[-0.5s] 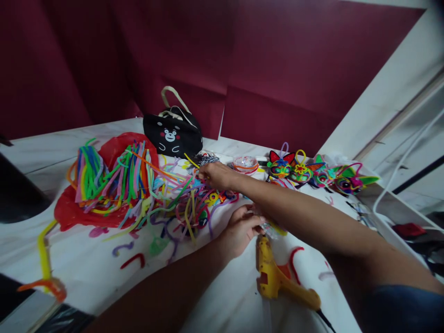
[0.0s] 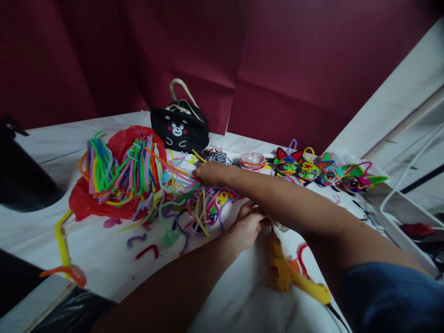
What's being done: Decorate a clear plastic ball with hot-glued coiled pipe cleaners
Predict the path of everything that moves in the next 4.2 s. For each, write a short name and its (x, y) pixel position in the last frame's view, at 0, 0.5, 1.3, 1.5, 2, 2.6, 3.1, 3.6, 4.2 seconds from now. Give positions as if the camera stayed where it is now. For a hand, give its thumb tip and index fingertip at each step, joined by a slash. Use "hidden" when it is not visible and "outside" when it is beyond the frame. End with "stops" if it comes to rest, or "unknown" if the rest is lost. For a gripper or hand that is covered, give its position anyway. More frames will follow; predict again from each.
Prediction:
plastic ball with coiled pipe cleaners: (279, 227) (281, 224) (275, 212) (275, 209) (277, 208) (274, 207) (268, 206) stops
mint green pipe cleaner: hidden hidden (195, 149) (209, 121) (362, 180) (381, 262) (387, 274) (365, 272) (343, 255)
purple pipe cleaner: hidden hidden hidden hidden hidden hidden hidden (194, 172) (228, 174)
left hand: (275, 213)/(267, 206) (277, 214)/(267, 205) (276, 211)/(267, 205) (275, 211)/(268, 202) (273, 207)/(268, 201) (269, 208)/(260, 202) (205, 186)/(202, 182) (196, 173)/(192, 173) (228, 164)/(222, 159)
right hand: (202, 182)/(198, 180) (204, 173)/(197, 170) (193, 159)/(201, 168) (210, 143)/(215, 154) (310, 189)/(310, 211) (340, 254)/(341, 279) (352, 265)/(344, 278) (353, 264)/(331, 257) (361, 254)/(349, 252)

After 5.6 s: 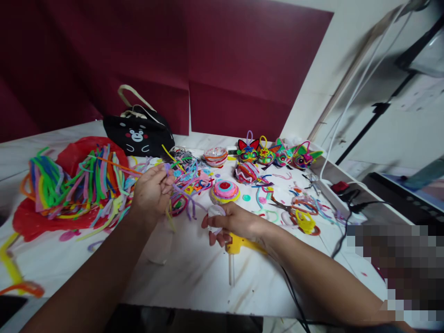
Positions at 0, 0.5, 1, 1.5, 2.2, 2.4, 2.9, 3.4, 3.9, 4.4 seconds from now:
purple pipe cleaner: (182, 192) (186, 197) (203, 212) (204, 212) (167, 200) (155, 197) (155, 190) (173, 184) (214, 182) (230, 198)
small white round piece: (216, 216) (224, 216) (241, 215) (245, 223) (221, 221) (201, 217) (185, 222) stops
left hand: (170, 173)/(166, 169) (172, 174)/(173, 171) (179, 211)/(181, 204) (170, 206)/(177, 201) (138, 188)/(138, 183) (117, 180)/(122, 174) (126, 180)/(131, 174) (143, 180)/(150, 175) (213, 183)/(212, 185) (229, 186)/(223, 190)
right hand: (209, 224)/(206, 228) (218, 223)/(214, 228) (234, 220)/(229, 225) (239, 229)/(233, 236) (216, 227)/(214, 232) (200, 227)/(199, 229) (194, 191)/(193, 196) (202, 178)/(203, 182) (219, 198)/(221, 205) (240, 212)/(233, 215)

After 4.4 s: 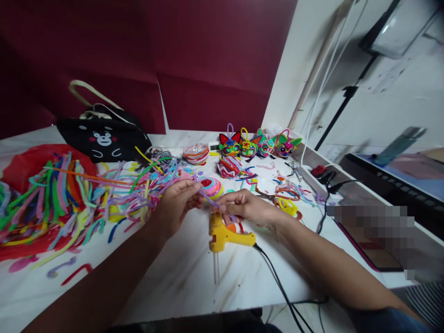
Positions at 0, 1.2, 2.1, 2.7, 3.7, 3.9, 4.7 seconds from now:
plastic ball with coiled pipe cleaners: (210, 190) (210, 190) (209, 189) (203, 175) (232, 185) (233, 191) (232, 182)
purple pipe cleaner: (207, 197) (219, 192) (240, 164) (249, 162) (271, 221) (270, 222) (259, 226)
left hand: (204, 185)/(200, 189) (196, 195)/(191, 193) (210, 203)/(207, 175) (207, 187)/(201, 166) (226, 208)/(219, 167) (225, 213)/(221, 172) (215, 190)/(221, 188)
right hand: (216, 211)/(212, 214) (243, 197)/(245, 201) (258, 181)/(258, 187) (264, 180)/(266, 186) (255, 199)/(247, 194) (255, 202)/(250, 202) (254, 187)/(255, 196)

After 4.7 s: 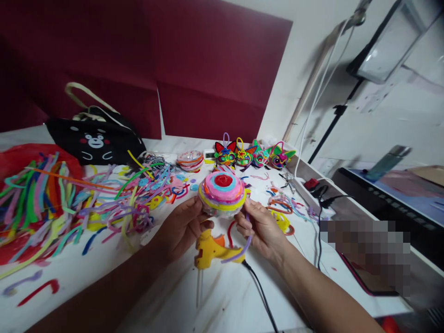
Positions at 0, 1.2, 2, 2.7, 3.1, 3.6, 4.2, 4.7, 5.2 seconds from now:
plastic ball with coiled pipe cleaners: (222, 194) (207, 195) (201, 190) (196, 186) (193, 186) (187, 184) (196, 189) (198, 191) (201, 196)
yellow hot glue gun: (212, 251) (212, 251) (212, 251) (212, 251) (207, 247) (207, 246) (209, 241) (209, 240) (207, 244)
purple pipe cleaner: (248, 242) (246, 249) (252, 210) (255, 217) (257, 221) stops
left hand: (204, 202)/(211, 200) (206, 205)/(210, 195) (199, 194)/(201, 189) (193, 191)/(191, 192) (191, 190)/(190, 191) (187, 189)/(184, 188) (198, 196)/(191, 201) stops
right hand: (244, 200)/(246, 210) (235, 205)/(229, 215) (244, 204)/(241, 191) (230, 234)/(225, 225) (219, 261)/(216, 245) (222, 257)/(215, 245) (219, 251)/(213, 236) (216, 249)/(213, 234) (213, 251)/(209, 232)

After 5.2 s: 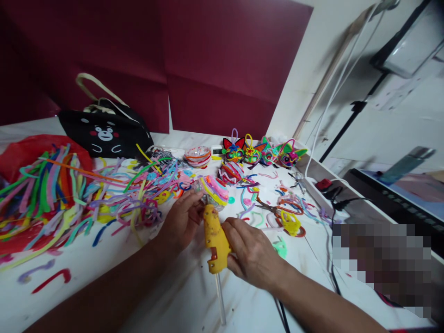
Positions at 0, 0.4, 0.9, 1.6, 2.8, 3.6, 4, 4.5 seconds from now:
left hand: (208, 193)/(202, 196) (205, 190)/(204, 195) (206, 193)/(200, 196) (206, 197)/(205, 185) (209, 197)/(205, 189) (206, 196)/(201, 189) (204, 194)/(197, 187) (201, 191)/(191, 192)

